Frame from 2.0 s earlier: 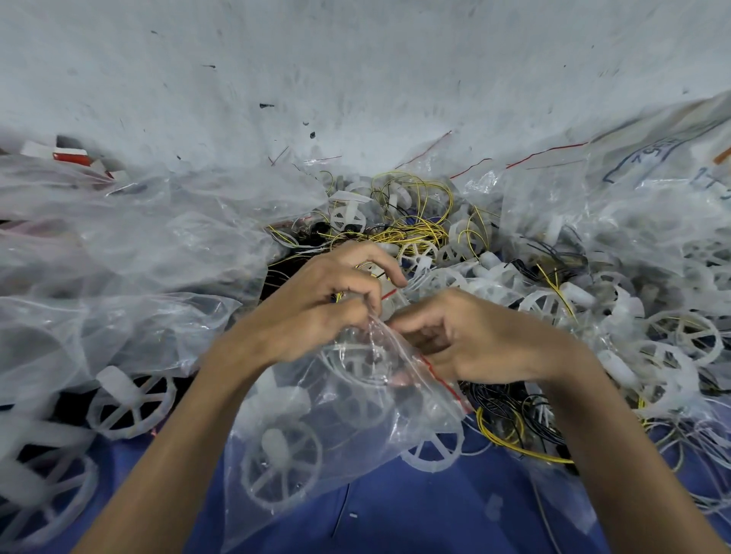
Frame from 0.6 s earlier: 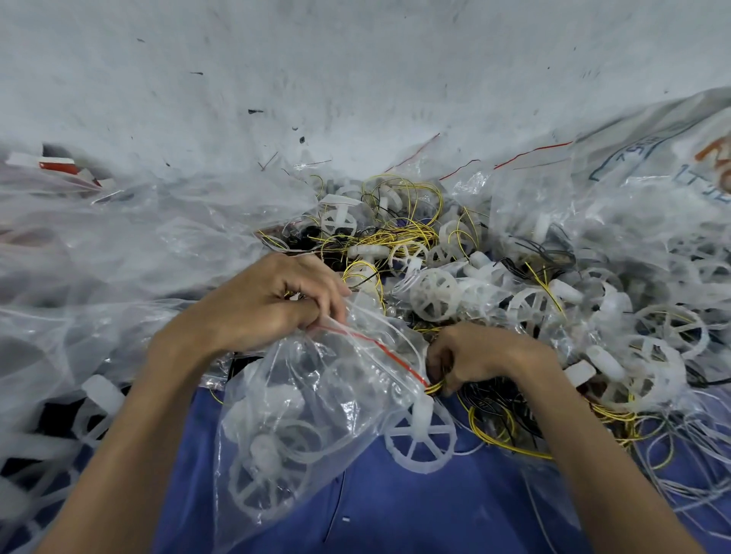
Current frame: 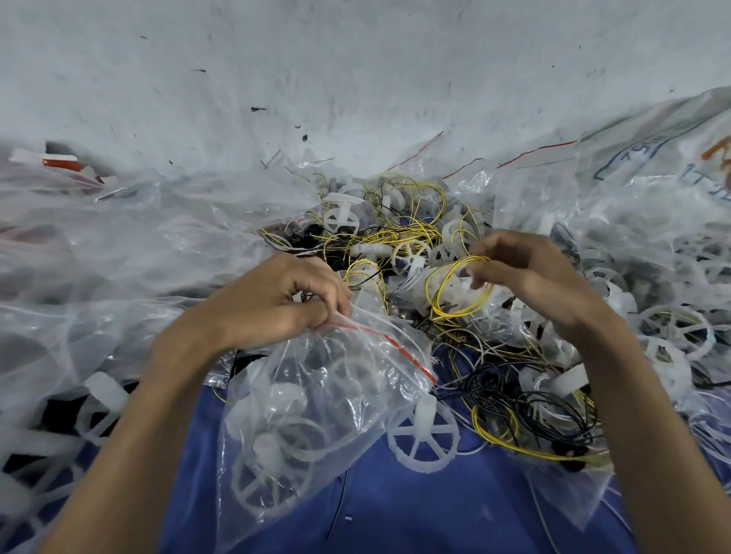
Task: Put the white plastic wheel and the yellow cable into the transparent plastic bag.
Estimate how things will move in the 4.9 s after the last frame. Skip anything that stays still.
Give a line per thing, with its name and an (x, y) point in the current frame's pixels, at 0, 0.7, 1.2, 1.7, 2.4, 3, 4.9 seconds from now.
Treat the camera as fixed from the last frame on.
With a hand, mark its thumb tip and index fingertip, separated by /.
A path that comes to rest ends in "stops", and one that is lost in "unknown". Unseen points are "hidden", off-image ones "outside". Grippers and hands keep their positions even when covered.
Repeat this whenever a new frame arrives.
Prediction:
transparent zip bag with red seal: (314, 411) (317, 414) (326, 415) (327, 418) (331, 420) (314, 412) (308, 422)
coiled yellow cable: (459, 288) (500, 237) (487, 229) (418, 258) (410, 295) (416, 304) (282, 428)
left hand: (332, 313)/(338, 335) (337, 314)/(344, 337) (380, 294)/(375, 319) (410, 285)/(426, 291) (395, 281)/(394, 296) (379, 279)/(372, 248) (395, 283)/(395, 287)
right hand: (465, 263)/(466, 267) (510, 208)/(500, 183) (507, 202)/(490, 173) (444, 227)/(417, 203) (427, 243)/(362, 248) (396, 259)/(373, 284) (366, 371)/(371, 369)

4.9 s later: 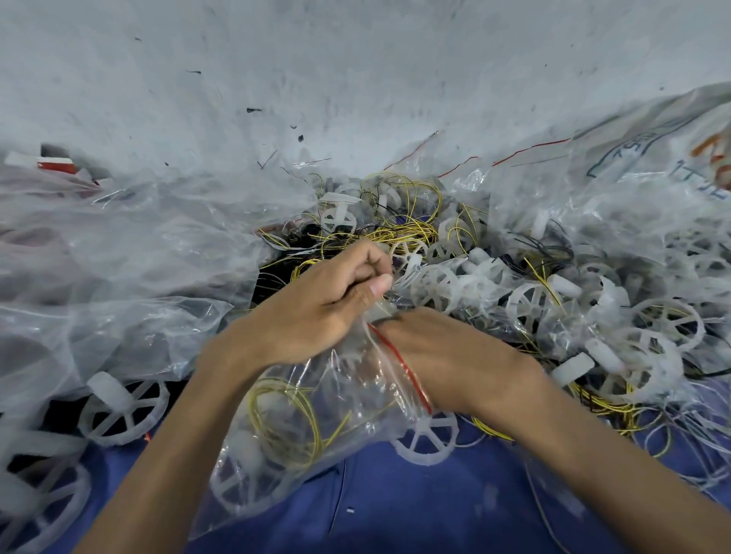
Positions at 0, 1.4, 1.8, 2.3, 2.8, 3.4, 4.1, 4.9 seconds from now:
transparent zip bag with red seal: (311, 417) (307, 415) (307, 417) (306, 417) (306, 415) (314, 391) (325, 392) (294, 427)
coiled yellow cable: (286, 423) (295, 424) (298, 427) (298, 426) (300, 426) (309, 402) (337, 392) (302, 418)
coiled black cable: hidden hidden (419, 332) (425, 325) (453, 268) (424, 266) (416, 274) (420, 319)
left hand: (393, 281)/(393, 285) (379, 328)/(368, 332) (378, 332)/(367, 335) (385, 326)/(361, 340) (376, 312)/(356, 328) (372, 258)/(347, 279) (325, 370)/(315, 365) (354, 327)/(378, 303)
right hand: (366, 366)/(371, 365) (417, 366)/(419, 345) (410, 364)/(401, 314) (409, 346)/(413, 305) (464, 244)/(446, 235) (398, 289)/(379, 279) (371, 295)/(361, 284) (407, 337)/(401, 349)

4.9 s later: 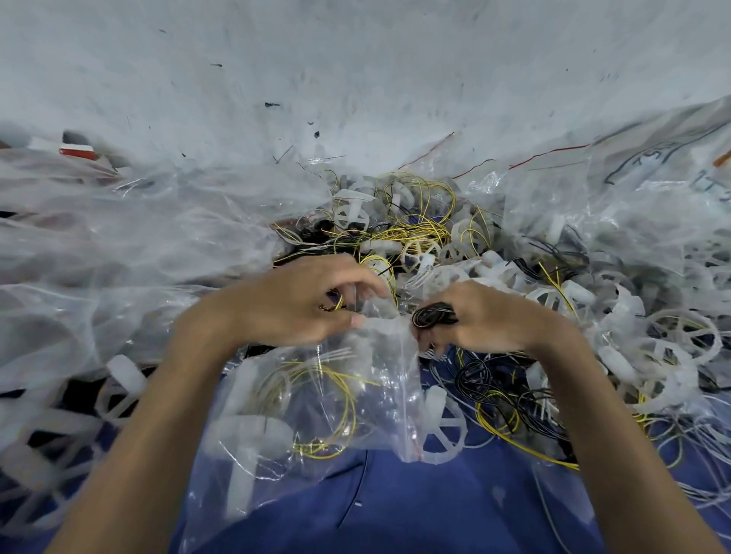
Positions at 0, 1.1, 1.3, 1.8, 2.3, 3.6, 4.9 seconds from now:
transparent zip bag with red seal: (306, 417) (303, 409) (303, 408) (298, 417) (291, 426) (291, 424) (313, 379)
coiled yellow cable: (314, 409) (311, 407) (309, 407) (316, 421) (314, 426) (315, 427) (324, 381)
coiled black cable: (434, 316) (394, 355) (380, 360) (296, 382) (286, 403) hidden hidden
left hand: (370, 321)/(394, 299) (398, 320)/(394, 323) (402, 315)/(404, 317) (404, 336)/(408, 332) (340, 345)/(328, 351) (336, 348)/(307, 355) (341, 341)/(358, 329)
right hand: (421, 334)/(415, 345) (375, 393)/(365, 374) (384, 378)/(357, 366) (356, 385)/(348, 396) (369, 357)/(344, 345) (391, 356)/(377, 318) (388, 316)/(386, 319)

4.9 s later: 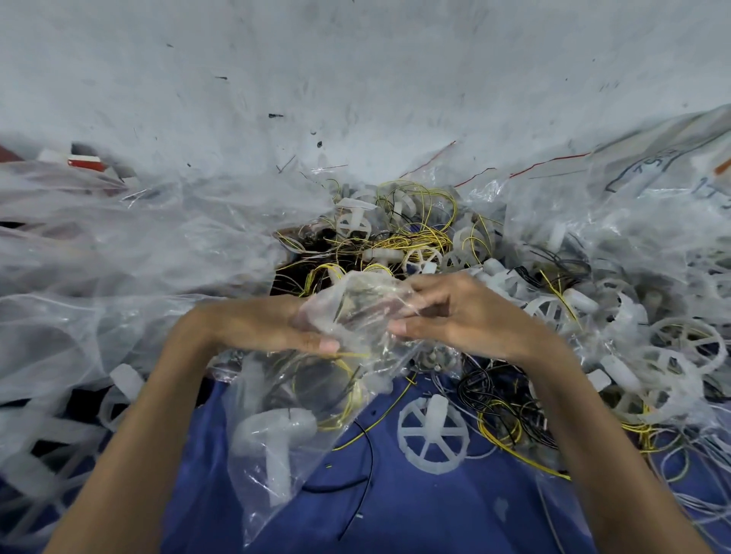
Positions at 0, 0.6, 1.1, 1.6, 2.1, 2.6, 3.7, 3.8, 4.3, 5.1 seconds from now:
transparent zip bag with red seal: (314, 388) (288, 415) (287, 410) (281, 428) (280, 426) (277, 419) (294, 412) (294, 412) (294, 412) (298, 406)
coiled yellow cable: (326, 391) (271, 418) (267, 414) (273, 416) (275, 414) (270, 408) (279, 410) stops
small zip pouch of metal parts: (440, 358) (440, 358) (440, 358) (440, 358) (439, 346) (438, 338) (387, 255) (390, 255) (413, 256) (427, 259)
left hand: (342, 350)/(360, 338) (367, 397)/(362, 386) (336, 367)/(329, 365) (348, 357)/(369, 349) (353, 351)/(351, 351) (345, 343)/(349, 335) (383, 290)/(389, 251) (377, 276)/(389, 241) (408, 293)/(398, 247) (382, 247)/(387, 271)
right hand: (389, 325)/(388, 328) (409, 342)/(399, 326) (410, 310)/(401, 307) (383, 331)/(366, 318) (349, 364)/(342, 364) (441, 357)/(441, 325) (401, 287)/(404, 240) (411, 279)/(397, 275) (417, 245)/(413, 269) (406, 270)/(395, 266)

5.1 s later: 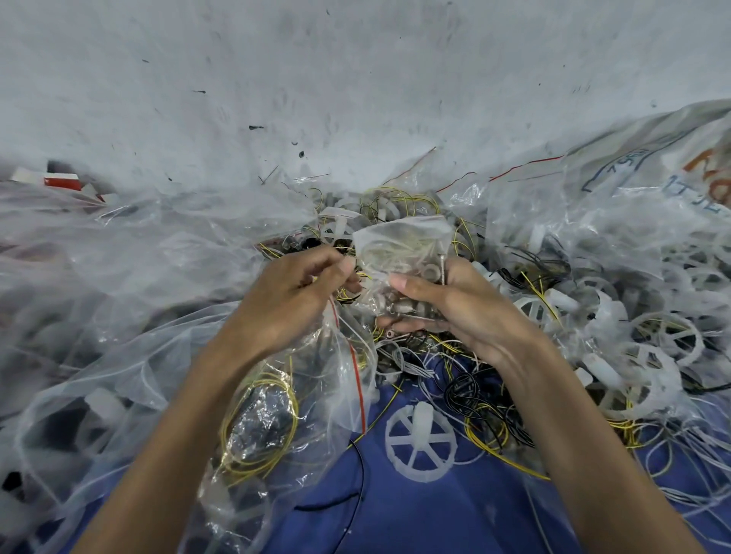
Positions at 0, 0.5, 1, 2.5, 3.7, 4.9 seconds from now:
transparent zip bag with red seal: (280, 423) (266, 420) (333, 413) (359, 443) (343, 417) (355, 374)
coiled yellow cable: (258, 427) (256, 425) (324, 420) (369, 470) (366, 476) (382, 423)
coiled black cable: (272, 434) (269, 431) (337, 425) (377, 440) (354, 460) (354, 449)
small zip pouch of metal parts: (402, 268) (422, 271) (409, 268) (395, 359) (369, 382) (336, 357)
left hand: (358, 258)/(365, 281) (311, 320)/(316, 324) (365, 296)/(349, 293) (402, 302)/(380, 313) (375, 294)/(366, 283) (300, 254)/(298, 246)
right hand: (384, 279)/(374, 275) (388, 276)/(388, 298) (371, 339)/(347, 334) (450, 383)/(465, 399) (375, 351)/(407, 366) (448, 277)/(441, 283)

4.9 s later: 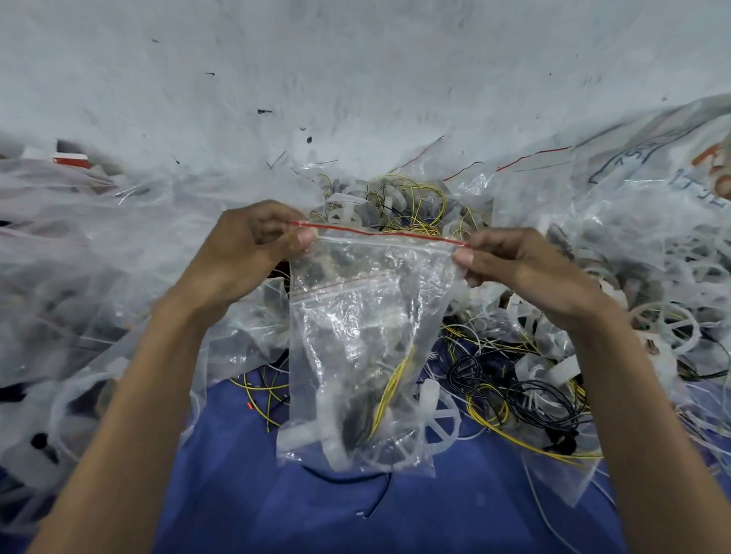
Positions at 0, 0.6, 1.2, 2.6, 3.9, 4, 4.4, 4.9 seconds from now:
transparent zip bag with red seal: (365, 348) (366, 347) (367, 348) (370, 372) (357, 312) (379, 292) (416, 240) (405, 254)
coiled yellow cable: (391, 394) (385, 395) (392, 398) (397, 405) (320, 328) (314, 322) (358, 236) (359, 254)
coiled black cable: (363, 417) (357, 420) (361, 418) (362, 422) (349, 323) (348, 315) (393, 253) (401, 240)
coiled white cable: hidden hidden hidden hidden hidden (322, 327) (367, 253) (381, 254)
small zip pouch of metal parts: (348, 331) (347, 333) (356, 335) (374, 339) hidden hidden hidden hidden
left hand: (316, 232)/(313, 225) (309, 226)/(311, 239) (335, 243)/(339, 240) (393, 272)/(385, 267) (395, 223)/(390, 238) (375, 209)/(373, 210) (369, 261)/(383, 268) (366, 227)/(382, 248)
right hand: (457, 258)/(450, 264) (453, 256)/(458, 274) (439, 263)/(440, 279) (398, 273)/(403, 279) (328, 303)/(320, 256) (367, 282)/(360, 262) (420, 224)/(398, 236) (439, 209)/(413, 223)

